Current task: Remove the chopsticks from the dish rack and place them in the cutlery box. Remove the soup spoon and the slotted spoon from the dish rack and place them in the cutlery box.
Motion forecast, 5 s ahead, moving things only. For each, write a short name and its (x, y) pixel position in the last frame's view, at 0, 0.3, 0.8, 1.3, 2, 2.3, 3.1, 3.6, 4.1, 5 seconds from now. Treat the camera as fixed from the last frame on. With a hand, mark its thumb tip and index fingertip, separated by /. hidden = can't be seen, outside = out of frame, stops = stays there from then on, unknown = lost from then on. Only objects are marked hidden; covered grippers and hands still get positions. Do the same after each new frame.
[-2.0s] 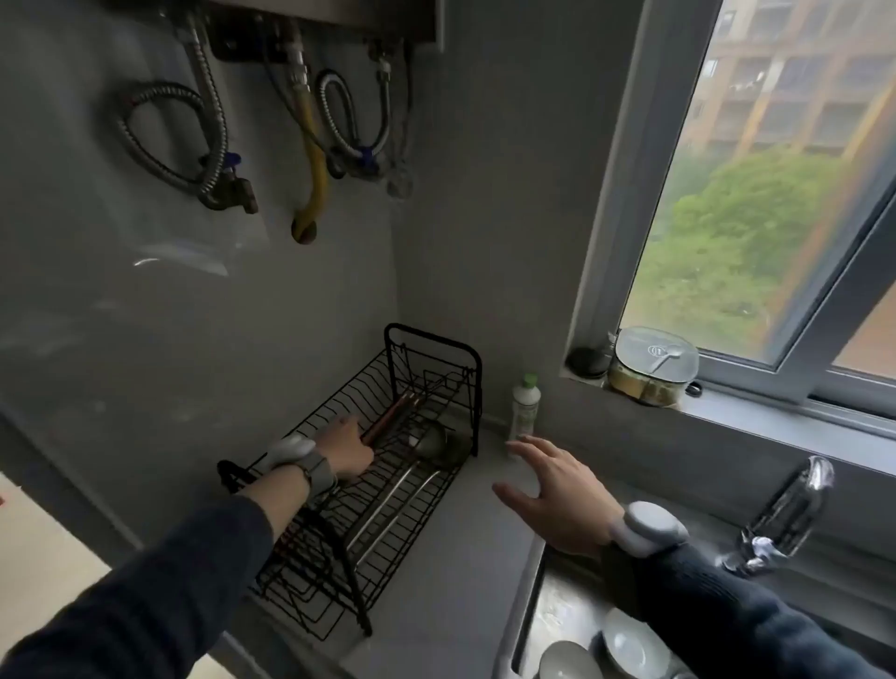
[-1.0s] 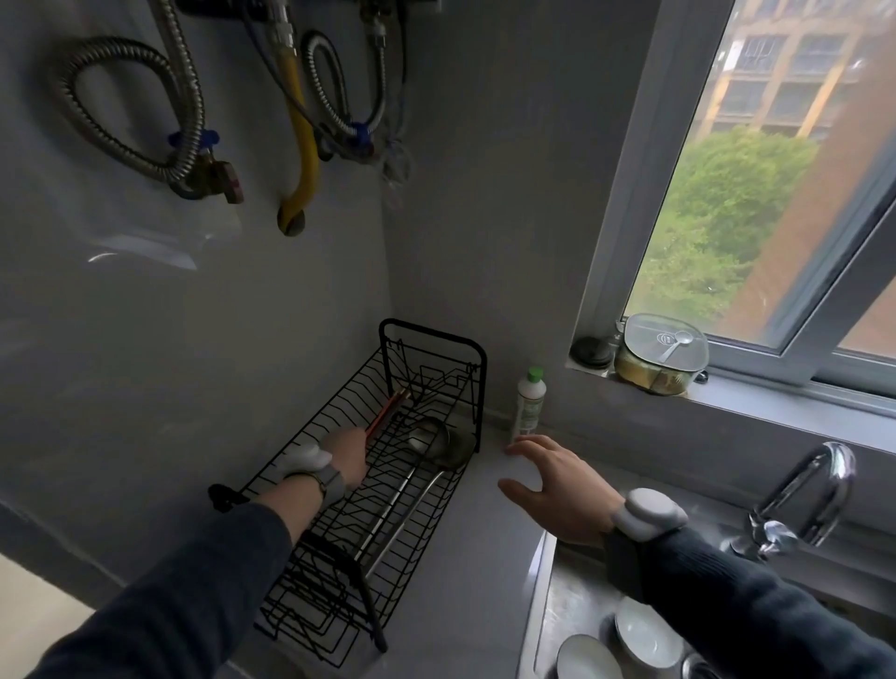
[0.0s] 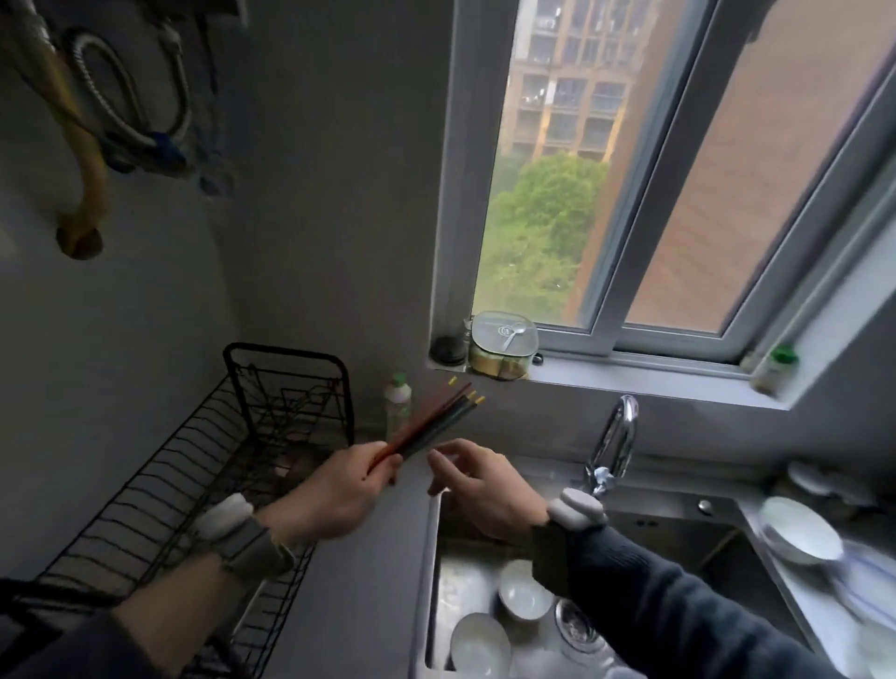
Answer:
bunch of red and dark chopsticks: (424, 426) (569, 475) outside outside outside outside outside outside outside hidden
left hand: (398, 454)/(387, 480) (540, 512)/(543, 512) (782, 649)/(755, 633) outside outside outside/(894, 515) outside/(882, 524) (880, 547)/(864, 537) (812, 587)/(780, 577) outside
right hand: (426, 453)/(429, 466) (562, 457)/(553, 475) outside/(895, 606) outside outside outside outside outside (857, 550)/(852, 544) (552, 665)/(536, 647)

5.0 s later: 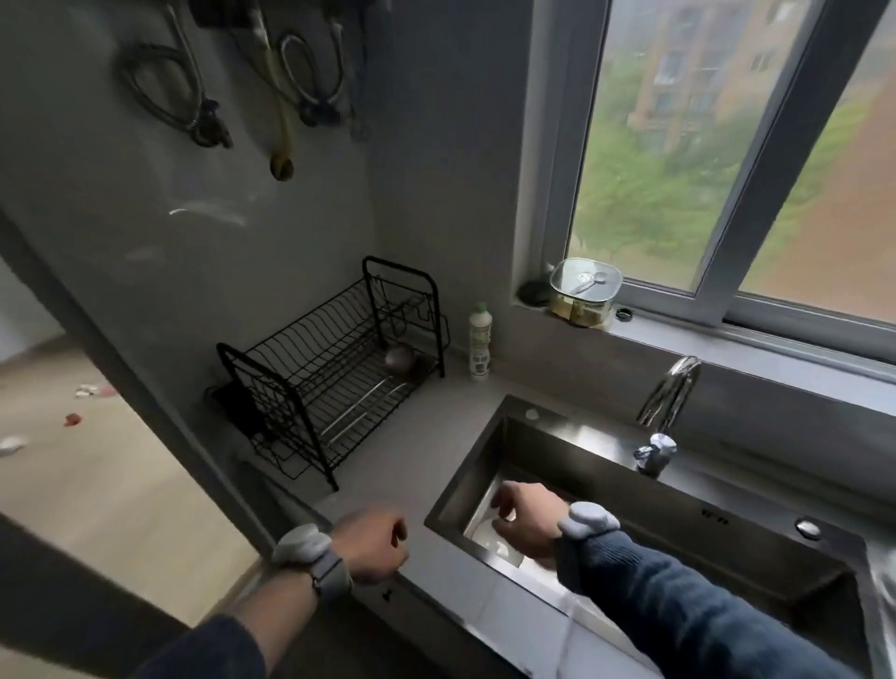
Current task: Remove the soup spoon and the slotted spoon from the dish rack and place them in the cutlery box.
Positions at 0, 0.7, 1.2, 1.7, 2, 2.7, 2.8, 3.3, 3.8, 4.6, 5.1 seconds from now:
steel soup spoon: (371, 392) (371, 392) (371, 392) (381, 392) (387, 382) (504, 437) (521, 446) (590, 526) (685, 588) outside outside
steel slotted spoon: (388, 399) (388, 399) (388, 399) (395, 395) (393, 381) (517, 447) (531, 463) (586, 558) outside outside outside
left hand: (411, 545)/(408, 532) (370, 436)/(362, 416) unknown
right hand: (497, 520)/(494, 508) (457, 449)/(453, 442) (436, 422)/(433, 417) (440, 421)/(437, 419) (443, 419)/(440, 415) (497, 465)/(511, 446) (512, 477)/(522, 458) (606, 560)/(592, 546) outside outside outside

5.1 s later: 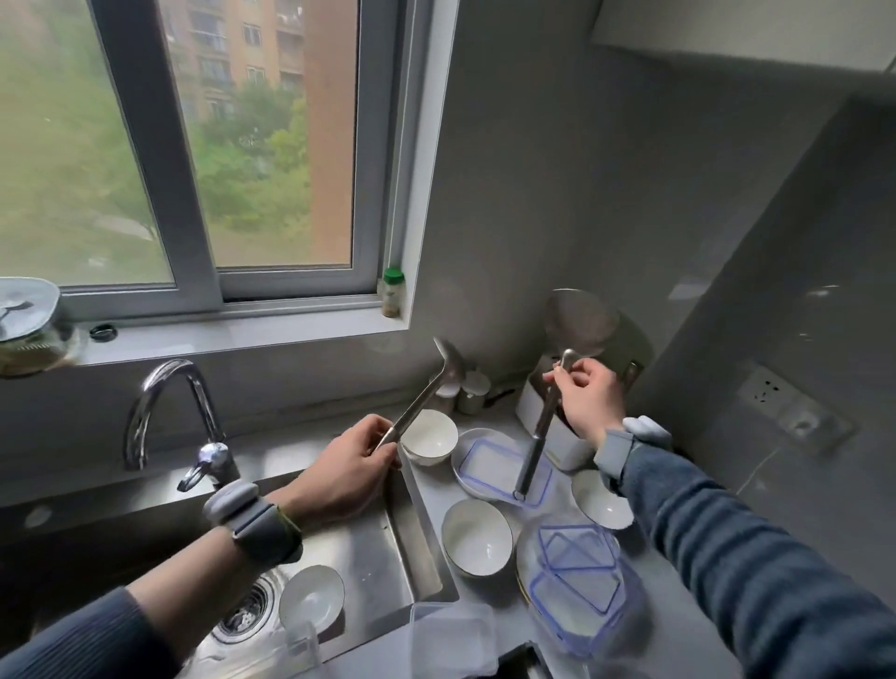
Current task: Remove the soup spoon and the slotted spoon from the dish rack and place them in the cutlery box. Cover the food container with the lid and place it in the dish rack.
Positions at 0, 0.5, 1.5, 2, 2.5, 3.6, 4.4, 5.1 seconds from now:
steel soup spoon: (410, 412) (450, 351) (469, 349) (472, 350) (486, 342) (558, 321) (551, 350) (539, 342)
steel slotted spoon: (556, 385) (564, 317) (551, 345) (531, 334) stops
left hand: (395, 443)/(400, 444) (437, 386)/(437, 380) (454, 379)/(454, 373) (458, 379)/(458, 374) (473, 373)/(473, 364) (475, 387)/(470, 362) (427, 425)/(431, 400) (381, 465)/(383, 438)
right hand: (556, 369)/(555, 378) (576, 291)/(582, 291) (565, 317)/(566, 327) (572, 322)/(571, 325) (501, 323)/(497, 334) (564, 302)/(561, 306) (550, 344)/(550, 347) (486, 365)/(482, 358)

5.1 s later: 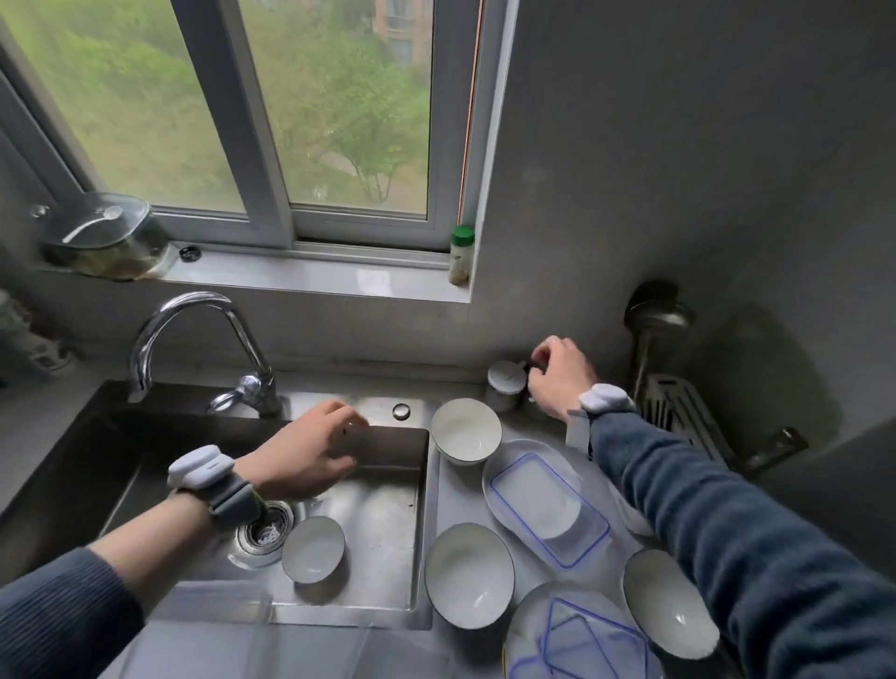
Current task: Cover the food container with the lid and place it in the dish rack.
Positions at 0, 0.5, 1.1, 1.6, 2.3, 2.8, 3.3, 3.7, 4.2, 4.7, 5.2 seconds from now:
small blue-rimmed lid: (595, 641) (595, 641) (595, 641) (595, 641) (595, 641) (595, 641) (602, 639) (592, 649) outside outside (409, 671)
large clear food container: (196, 630) (196, 630) (196, 630) (196, 630) (196, 630) (196, 630) outside outside outside stops
left hand: (350, 462)/(367, 431) (177, 586)/(190, 545) (109, 661)/(100, 624) (132, 629)/(110, 637) (187, 641)/(172, 641) (197, 668)/outside (185, 659)/(163, 664) (142, 670)/(137, 674) outside/(329, 647) outside outside/(342, 663)
right hand: (537, 373)/(536, 363) (316, 520)/(314, 505) (293, 591)/(301, 578) outside outside outside/(563, 657) outside/(581, 652) outside/(575, 666) outside/(408, 650) outside/(462, 656) outside/(463, 665)

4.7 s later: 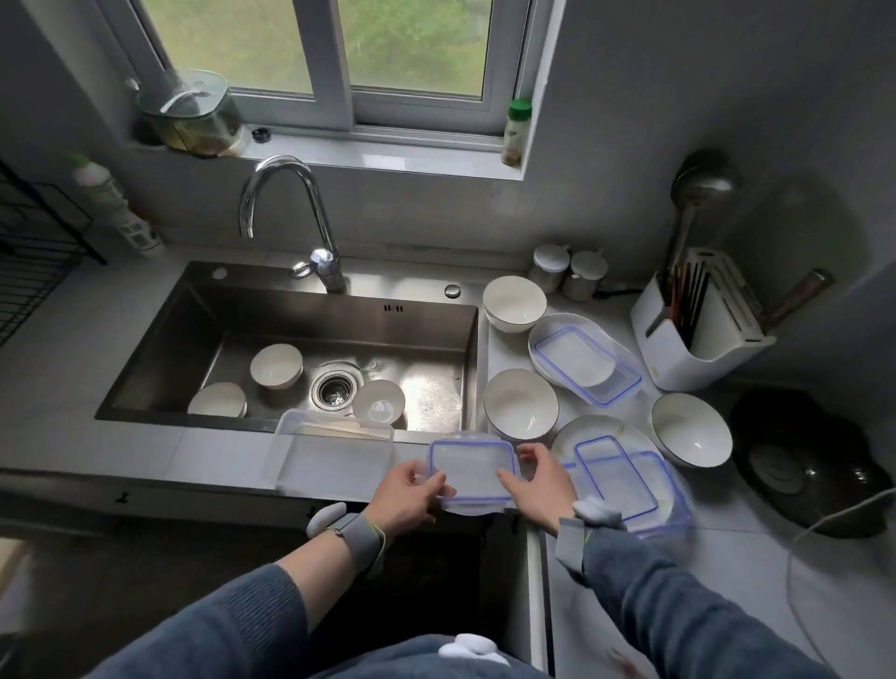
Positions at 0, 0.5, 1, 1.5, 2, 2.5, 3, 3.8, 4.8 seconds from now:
small blue-rimmed lid: (473, 470) (471, 470) (471, 477) (471, 478) (476, 478) (476, 479) (471, 484) (281, 398) (90, 321)
small clear food container: (472, 484) (471, 480) (471, 486) (471, 487) (476, 486) (476, 488) (472, 493) (283, 407) (90, 328)
left hand: (441, 471)/(439, 479) (444, 469)/(421, 457) (432, 477)/(415, 472) (430, 477)/(430, 491) (458, 501)/(453, 442) (456, 511)/(463, 462) (454, 518)/(455, 464) (275, 440)/(259, 365) (70, 336)/(75, 348)
right hand: (498, 469)/(518, 450) (494, 485)/(515, 465) (506, 484)/(517, 482) (506, 482)/(515, 485) (504, 480)/(511, 481) (504, 480)/(509, 485) (496, 469)/(502, 495) (297, 369)/(314, 400) (119, 301)/(143, 333)

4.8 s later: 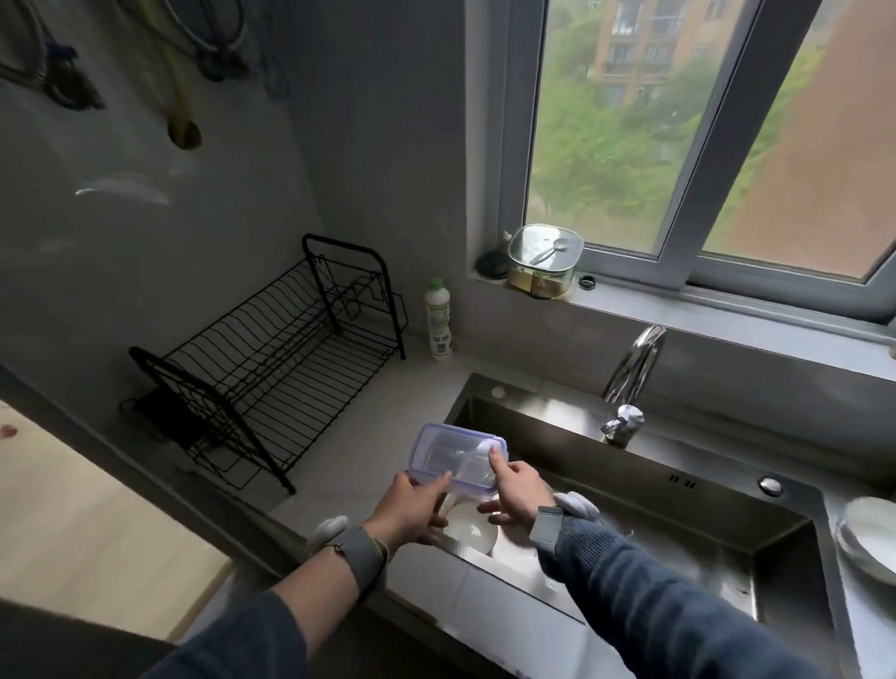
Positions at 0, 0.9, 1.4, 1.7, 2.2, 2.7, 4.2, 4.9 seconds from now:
small blue-rimmed lid: (458, 455) hidden hidden hidden (360, 343) stops
small clear food container: (458, 463) hidden hidden hidden (359, 348) stops
right hand: (491, 445)/(490, 475) (442, 394)/(446, 395) (434, 423)/(438, 424) (444, 437)/(445, 437) (479, 462)/(475, 461) (633, 578)/(624, 574) outside outside

